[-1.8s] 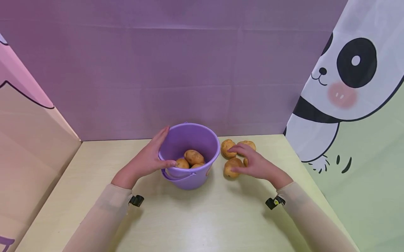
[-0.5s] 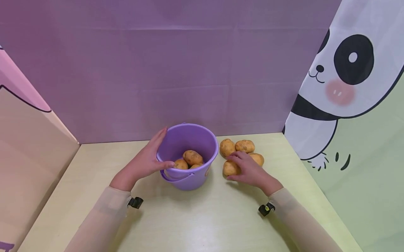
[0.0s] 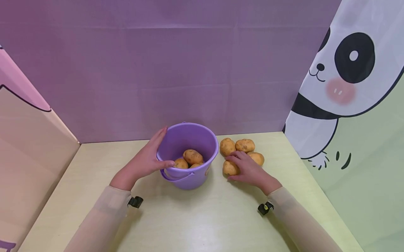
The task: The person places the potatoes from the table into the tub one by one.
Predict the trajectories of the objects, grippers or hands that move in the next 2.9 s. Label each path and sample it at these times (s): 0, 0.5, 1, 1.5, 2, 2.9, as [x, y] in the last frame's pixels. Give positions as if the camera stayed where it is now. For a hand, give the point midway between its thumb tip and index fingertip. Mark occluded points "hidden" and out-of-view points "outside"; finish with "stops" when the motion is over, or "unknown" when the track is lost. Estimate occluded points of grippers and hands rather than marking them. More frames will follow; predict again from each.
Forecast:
yellow-brown potato: [232, 167] [231, 167] [233, 165] [235, 158] [238, 148] [226, 137]
right hand: [221, 168] [220, 167] [221, 165] [224, 158] [226, 148] [214, 139]

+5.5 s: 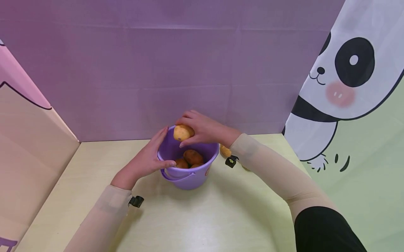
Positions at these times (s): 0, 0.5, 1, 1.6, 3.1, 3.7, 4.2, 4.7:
yellow-brown potato: [184, 132] [183, 144] [178, 153] stops
right hand: [173, 136] [174, 139] [176, 137] [194, 135] [242, 157] [242, 160] stops

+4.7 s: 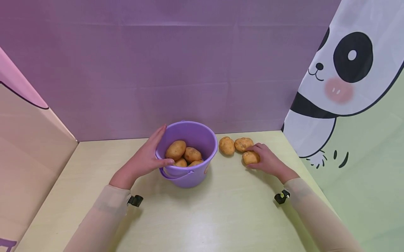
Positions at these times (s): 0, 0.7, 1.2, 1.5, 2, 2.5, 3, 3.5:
yellow-brown potato: [251, 157] [251, 157] [249, 154] [248, 151] [243, 145] [237, 137] [229, 132] [218, 130]
right hand: [239, 158] [240, 158] [237, 154] [236, 151] [232, 146] [225, 139] [217, 134] [206, 132]

